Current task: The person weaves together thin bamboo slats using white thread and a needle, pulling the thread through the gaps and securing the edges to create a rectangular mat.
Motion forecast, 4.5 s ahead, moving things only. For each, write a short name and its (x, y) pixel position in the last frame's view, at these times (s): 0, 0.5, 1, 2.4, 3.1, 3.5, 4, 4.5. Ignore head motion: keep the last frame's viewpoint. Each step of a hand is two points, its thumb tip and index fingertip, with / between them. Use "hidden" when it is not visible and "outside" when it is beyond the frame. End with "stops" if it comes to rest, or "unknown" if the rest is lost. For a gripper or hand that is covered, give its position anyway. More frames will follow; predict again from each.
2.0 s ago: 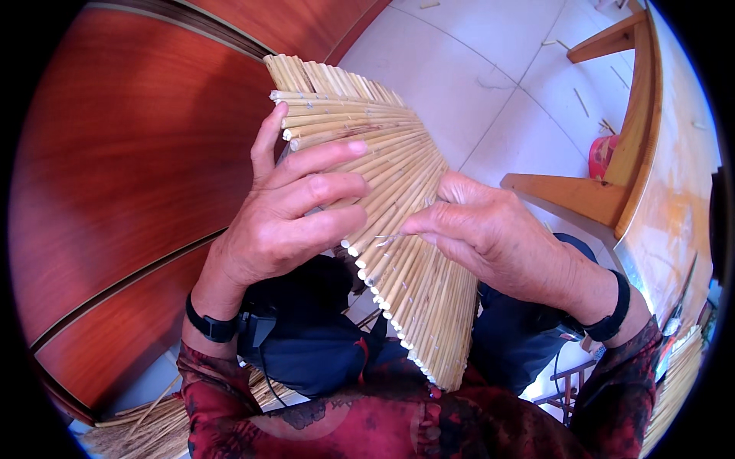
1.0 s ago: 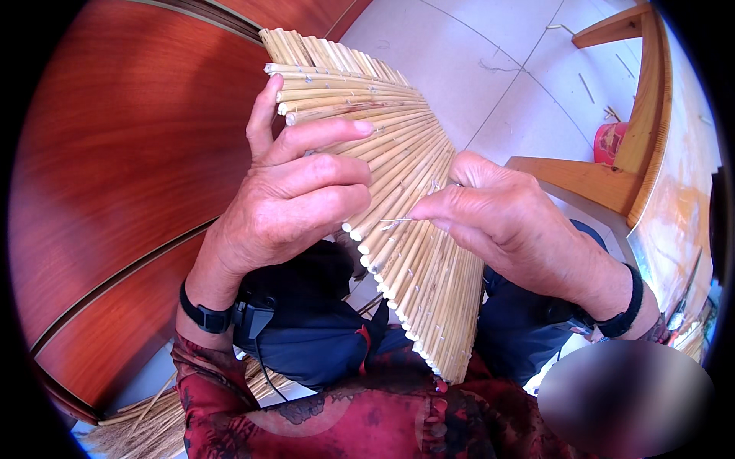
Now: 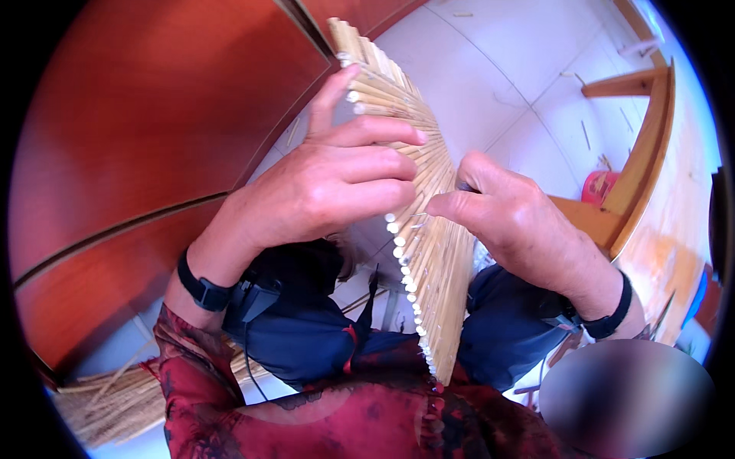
bamboo slat mat: (423, 189) (426, 234) (428, 231) (437, 219) (423, 226) (424, 217) (433, 207) (439, 190)
needle with white thread: (421, 213) (499, 196) (507, 201) (508, 179) (494, 200) (485, 204) (490, 198) (495, 192)
left hand: (388, 200)/(395, 192) (442, 185)/(439, 190) (455, 185)/(450, 181) (461, 165)/(477, 160) (484, 202)/(479, 194) (488, 187)/(469, 198) (475, 208)/(448, 204) (416, 194)/(433, 178)
right hand: (461, 224)/(449, 213) (525, 209)/(504, 197) (536, 203)/(515, 197) (514, 191)/(522, 197) (494, 198)/(492, 186) (494, 204)/(490, 194) (480, 209)/(491, 207) (529, 209)/(531, 204)

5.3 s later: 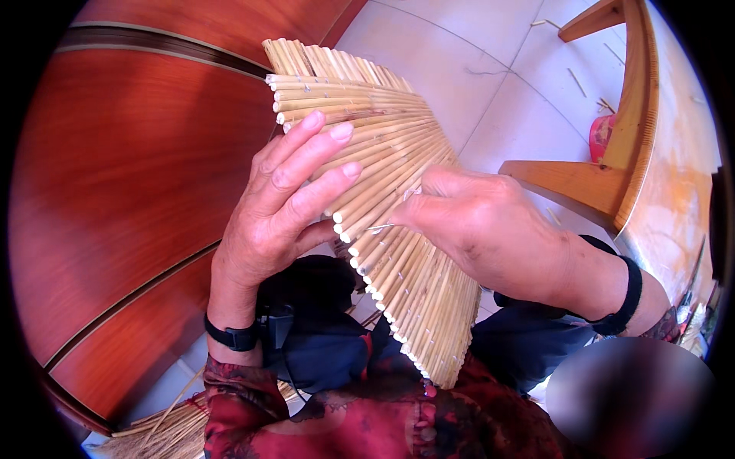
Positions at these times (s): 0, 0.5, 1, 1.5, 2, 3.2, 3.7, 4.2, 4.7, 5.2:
bamboo slat mat: (393, 193) (391, 188) (392, 185) (393, 186) (383, 219) (408, 241) (408, 245) (415, 244) (413, 239) (420, 240)
needle with white thread: (384, 226) (386, 221) (387, 220) (391, 219) (407, 218) (492, 182) (491, 188) (495, 188) (501, 180) (499, 189)
left hand: (342, 221)/(357, 167) (340, 205)/(350, 171) (343, 206)/(357, 172) (350, 201)/(364, 172) (356, 212)/(369, 175) (414, 175)/(406, 162) (414, 175)/(410, 163) (418, 171)/(418, 160) (416, 161)/(419, 139) (417, 156)/(423, 139)
right hand: (436, 234)/(428, 226) (442, 236)/(429, 226) (443, 228)/(410, 215) (447, 232)/(416, 213) (452, 229)/(432, 220) (532, 184)/(486, 180) (531, 187)/(484, 188) (529, 186)/(488, 184) (537, 179)/(498, 179) (517, 190)/(499, 191)

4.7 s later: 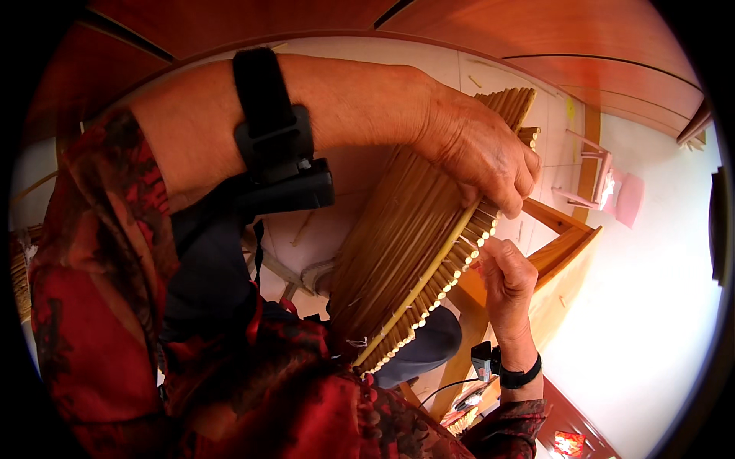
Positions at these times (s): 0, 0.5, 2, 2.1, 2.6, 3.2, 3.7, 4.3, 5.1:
bamboo slat mat: (420, 233) (420, 236) (428, 232) (428, 230) (453, 199) (566, 224) (464, 229) (389, 150) (384, 150)
needle with white thread: (471, 242) (470, 246) (455, 236) hidden hidden hidden (590, 216) (446, 83) (488, 274)
left hand: (479, 204)/(500, 203) (480, 202)/(495, 201) (474, 189)/(489, 196) (464, 185)/(480, 183) (470, 162)/(500, 143) unknown
right hand: (485, 256)/(477, 242) (475, 254)/(475, 248) (469, 238)/(479, 203) (489, 266)/(507, 236) (469, 304)/(479, 307) (556, 263)/(579, 273) (563, 228)/(593, 232) (446, 93)/(456, 97) (554, 259)/(536, 254)

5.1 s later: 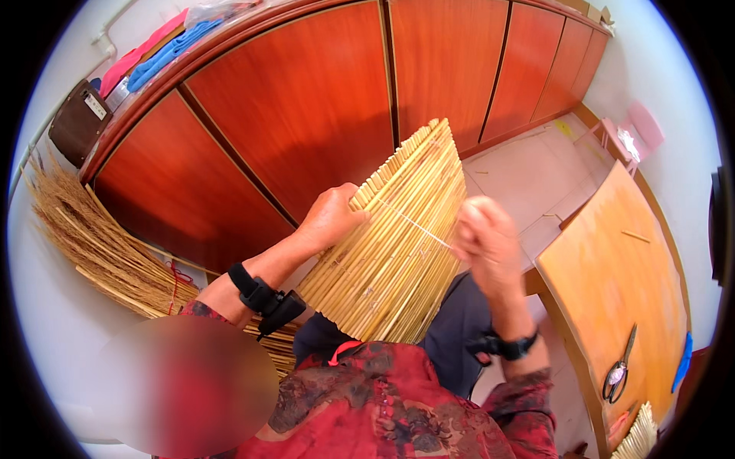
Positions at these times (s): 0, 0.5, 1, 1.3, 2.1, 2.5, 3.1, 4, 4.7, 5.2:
bamboo slat mat: (393, 239) (394, 241) (394, 239) (399, 236) (428, 234) (426, 244) (411, 247) (411, 246) (460, 265) (451, 288)
needle with white thread: (457, 247) (443, 242) (400, 220) (413, 219) (404, 247) (447, 247) (402, 258) (384, 247) (459, 311) (453, 299)
left hand: (364, 215)/(358, 205) (369, 222)/(364, 209) (375, 222)/(369, 208) (389, 226)/(393, 213) (388, 249)/(389, 238) (395, 264)/(396, 239) (375, 255)/(376, 236) (369, 268)/(371, 245) (417, 331)/(442, 283) (421, 365)/(453, 310)
right hand: (488, 203)/(478, 213) (449, 237)/(455, 225) (397, 222)/(395, 229) (419, 222)/(409, 228) (410, 247)/(396, 263) (464, 243)/(448, 249) (412, 269)/(404, 263) (390, 256)/(386, 248) (459, 320)/(455, 309) (474, 350)/(475, 337)

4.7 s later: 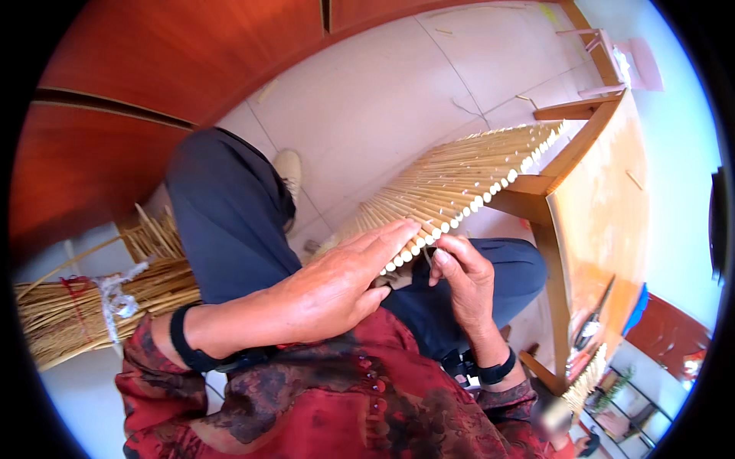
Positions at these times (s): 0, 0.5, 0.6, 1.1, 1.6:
bamboo slat mat: (442, 189) (425, 218) (424, 217) (454, 167) (403, 162)
needle with white thread: (434, 243) (426, 229) (424, 226) (415, 211) (370, 183)
left hand: (382, 293)/(415, 220) (394, 337)/(435, 264) (395, 337)/(434, 260) (373, 265)/(395, 197) (339, 224)/(349, 180)
right hand: (434, 256)/(428, 240) (455, 297)/(453, 272) (456, 297)/(454, 272) (428, 230)/(419, 212) (382, 204)/(376, 187)

